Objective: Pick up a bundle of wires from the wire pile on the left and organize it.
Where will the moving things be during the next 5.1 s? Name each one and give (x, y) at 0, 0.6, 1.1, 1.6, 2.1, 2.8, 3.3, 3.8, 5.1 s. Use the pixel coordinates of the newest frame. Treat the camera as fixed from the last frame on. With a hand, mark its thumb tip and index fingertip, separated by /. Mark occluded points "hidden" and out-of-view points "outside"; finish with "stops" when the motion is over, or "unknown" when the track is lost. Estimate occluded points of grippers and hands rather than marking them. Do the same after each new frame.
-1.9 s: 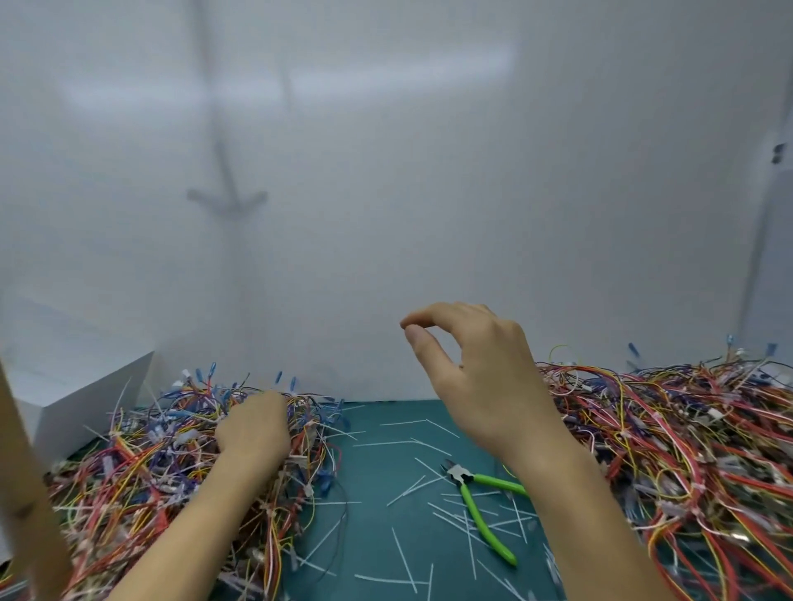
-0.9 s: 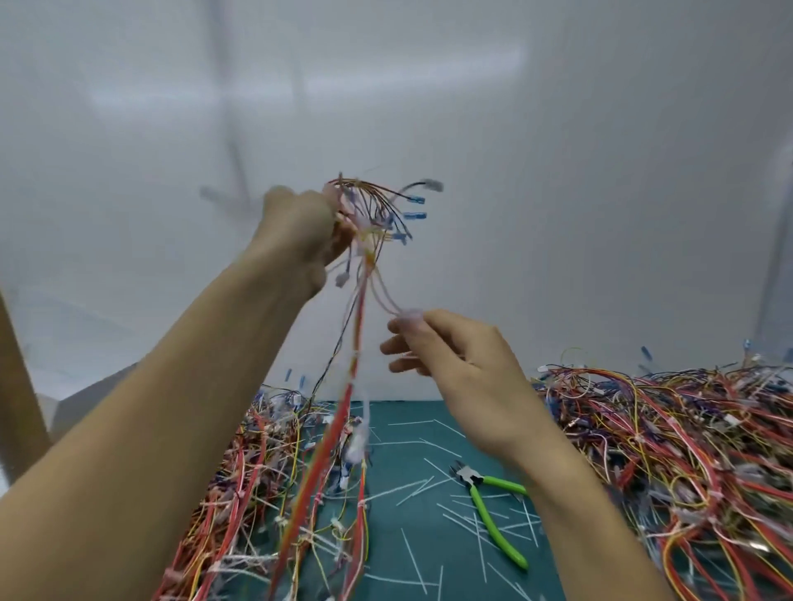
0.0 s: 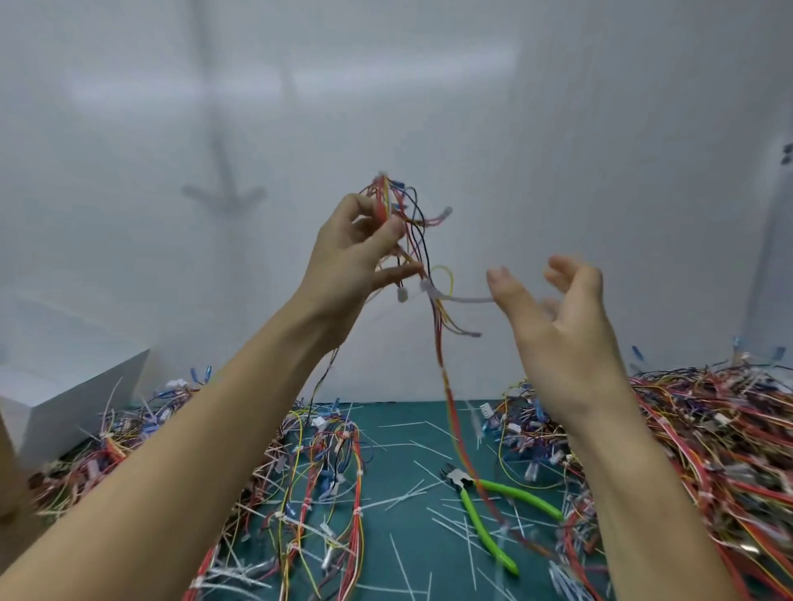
multicolored wire bundle with zip ties: (431, 291) (468, 341) (503, 305) (524, 296) (485, 313) (524, 316) (501, 333) (478, 342) (456, 352)
left hand: (398, 225)/(391, 225) (446, 349)/(470, 330) (392, 470)/(399, 448) (272, 467)/(304, 420) (329, 422)/(335, 427) (375, 416)/(384, 412) (296, 417)/(300, 404) (297, 434)/(307, 428) (415, 285)/(417, 284)
right hand: (495, 265)/(543, 252) (476, 302)/(471, 305) (545, 255)/(541, 254) (577, 244)/(568, 233) (526, 259)/(511, 243) (583, 256)/(570, 235) (554, 263)/(540, 244) (523, 271)/(509, 249) (475, 296)/(448, 301)

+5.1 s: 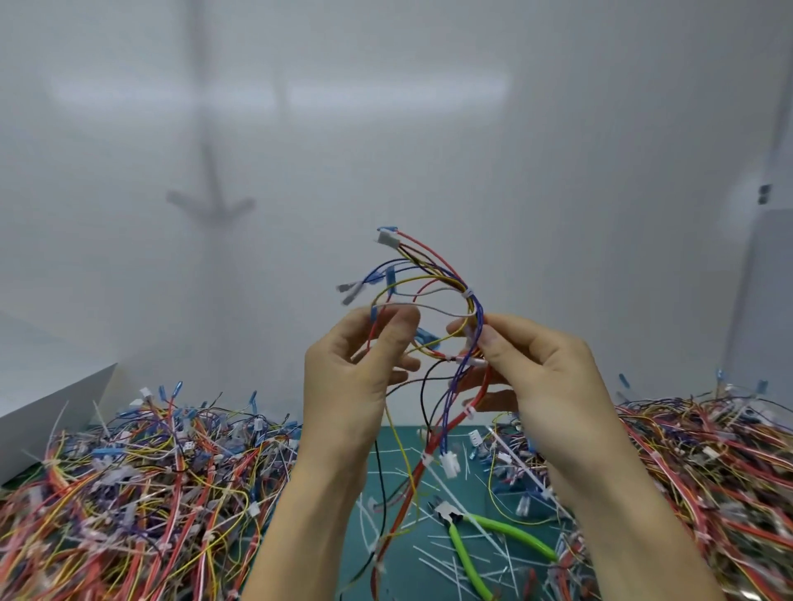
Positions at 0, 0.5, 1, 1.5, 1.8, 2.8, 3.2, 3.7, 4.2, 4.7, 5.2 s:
multicolored wire bundle with zip ties: (456, 384) (427, 385) (445, 389) (469, 380) (480, 370) (479, 375) (483, 368) (473, 365) (497, 357) (520, 354) (518, 353)
left hand: (416, 312)/(416, 309) (382, 322)/(384, 276) (386, 282)/(406, 274) (371, 291)/(393, 290) (402, 327)/(430, 335) (400, 342)/(416, 367) (425, 389)/(422, 349) (373, 347)/(373, 347) (391, 357)/(385, 395) (430, 477)/(442, 433) (432, 419)/(426, 427)
right hand: (477, 324)/(449, 329) (442, 342)/(429, 339) (469, 327)/(444, 327) (491, 322)/(480, 307) (504, 313)/(496, 306) (501, 306)/(497, 307) (513, 299)/(511, 300) (507, 302)/(505, 300) (539, 293)/(535, 293) (557, 286)/(563, 284) (560, 286)/(563, 287)

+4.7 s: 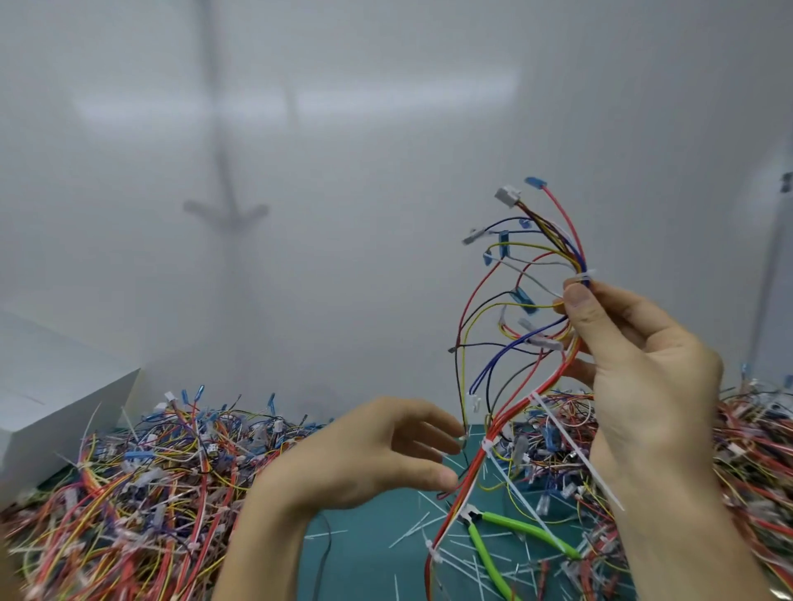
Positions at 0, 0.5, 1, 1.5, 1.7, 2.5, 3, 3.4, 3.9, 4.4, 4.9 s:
multicolored wire bundle with zip ties: (539, 353) (536, 352) (532, 349) (490, 359) (487, 360) (473, 370) (424, 365) (399, 368) (442, 353) (495, 360) (495, 343)
left hand: (451, 477)/(461, 433) (451, 419)/(445, 427) (391, 376)/(394, 388) (467, 345)/(477, 392) (499, 392)/(483, 387) (481, 409)/(491, 383) (439, 349)/(438, 335) (403, 331)/(392, 316) (411, 320)/(426, 323) (460, 372)/(446, 382) (478, 413)/(451, 369)
right hand: (575, 284)/(582, 282) (578, 284)/(581, 285) (573, 287)/(574, 285) (513, 314)/(511, 302) (511, 323)/(503, 296) (496, 329)/(489, 302) (472, 328)/(463, 336) (452, 373)/(438, 392) (437, 364)/(430, 375) (492, 322)/(478, 335) (507, 304)/(483, 315)

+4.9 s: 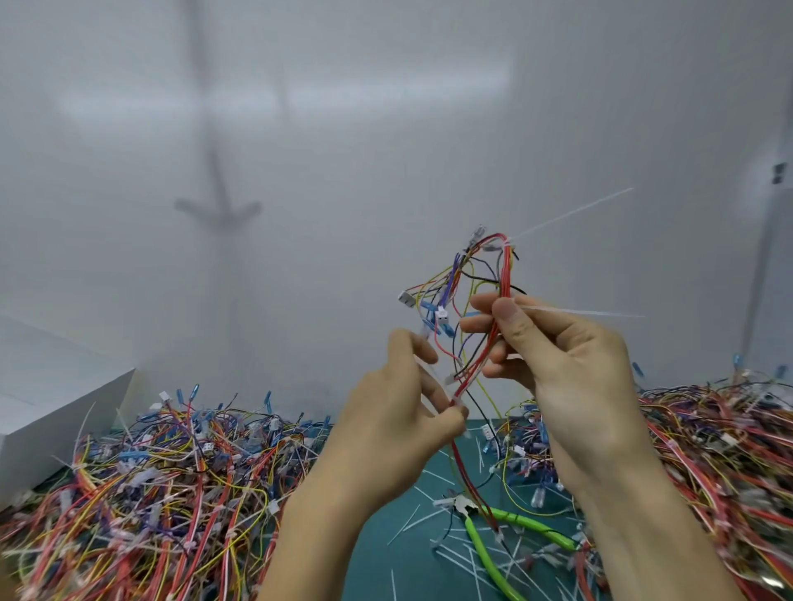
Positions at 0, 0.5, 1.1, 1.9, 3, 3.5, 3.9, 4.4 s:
multicolored wire bundle with zip ties: (486, 337) (489, 317) (478, 313) (477, 316) (379, 380) (408, 383) (450, 369) (472, 332)
left hand: (471, 408)/(443, 364) (438, 380)/(405, 349) (385, 341)/(383, 392) (366, 374)/(381, 384) (374, 326)/(379, 321) (395, 337)/(391, 314) (389, 337)/(393, 315) (422, 485)/(437, 451)
right hand: (496, 298)/(473, 309) (506, 284)/(476, 286) (500, 290)/(473, 287) (513, 288)/(485, 288) (411, 467)/(400, 469) (412, 373)/(396, 375) (455, 333)/(449, 325) (506, 304)/(490, 286)

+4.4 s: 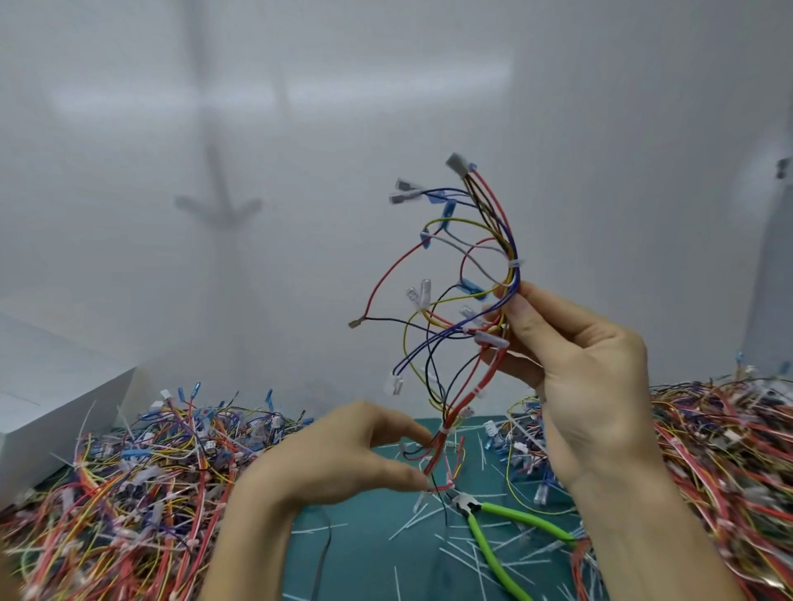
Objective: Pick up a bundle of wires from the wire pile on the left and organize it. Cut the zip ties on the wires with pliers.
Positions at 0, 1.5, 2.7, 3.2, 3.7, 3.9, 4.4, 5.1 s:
multicolored wire bundle with zip ties: (477, 328) (478, 315) (469, 349) (400, 391) (395, 417) (406, 429) (406, 431) (387, 416)
green-handled cutting pliers: (496, 525) (496, 525) (496, 525) (496, 525) (496, 525) (486, 534) (480, 539) (470, 358)
left hand: (426, 483)/(441, 448) (349, 354)/(371, 370) (379, 363)/(376, 301) (416, 330)/(422, 353) (408, 362)/(413, 376) (423, 373)/(425, 390) (425, 376)/(426, 395) (391, 351)/(410, 366)
right hand: (512, 300)/(495, 282) (539, 290)/(528, 282) (498, 316)/(492, 308) (404, 362)/(385, 345) (500, 477)/(485, 464) (511, 494)/(489, 481) (490, 497)/(485, 493) (489, 333)/(475, 316)

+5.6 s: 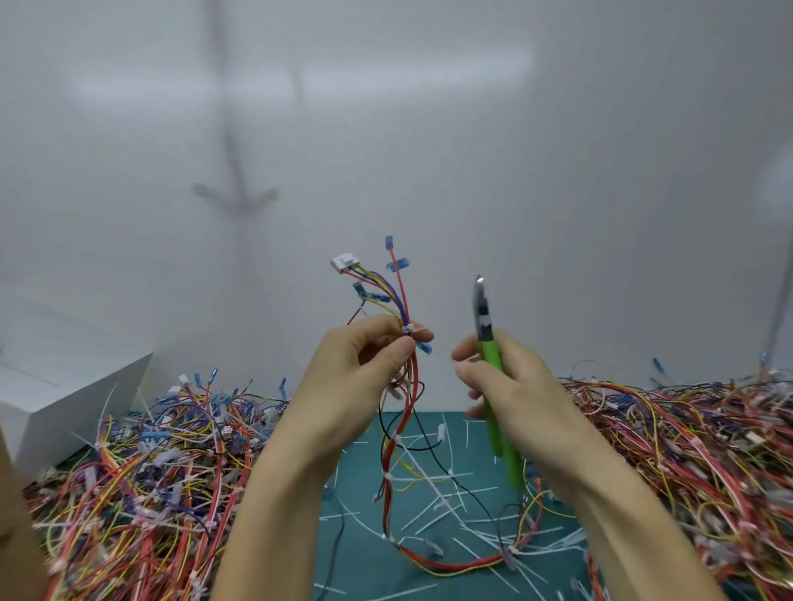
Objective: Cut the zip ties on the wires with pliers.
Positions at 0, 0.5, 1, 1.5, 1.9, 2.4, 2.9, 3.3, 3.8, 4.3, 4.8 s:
multicolored wire bundle with zip ties: (406, 397) (398, 391) (405, 389) (409, 390) (416, 394) (410, 386) (415, 391) (414, 391) (411, 381) (411, 389) (444, 394)
green-handled cutting pliers: (493, 366) (456, 396) (445, 394) (450, 394) (469, 408) (425, 384) (455, 417) (479, 418) (470, 397) (487, 358) (516, 340)
left hand: (408, 339)/(432, 337) (395, 329)/(418, 318) (403, 325)/(430, 318) (409, 330)/(433, 331) (417, 330)/(445, 333) (414, 331)/(437, 319) (421, 330)/(448, 329) (419, 327)/(446, 318) (416, 326)/(443, 310) (407, 327)/(425, 307) (434, 339)/(455, 343)
right hand: (450, 360)/(451, 363) (434, 349)/(424, 410) (434, 348)/(426, 412) (432, 347)/(433, 413) (437, 346)/(434, 422) (433, 349)/(423, 424) (441, 347)/(433, 427) (441, 345)/(432, 425) (438, 342)/(429, 421) (474, 319)/(447, 386) (443, 367)/(450, 371)

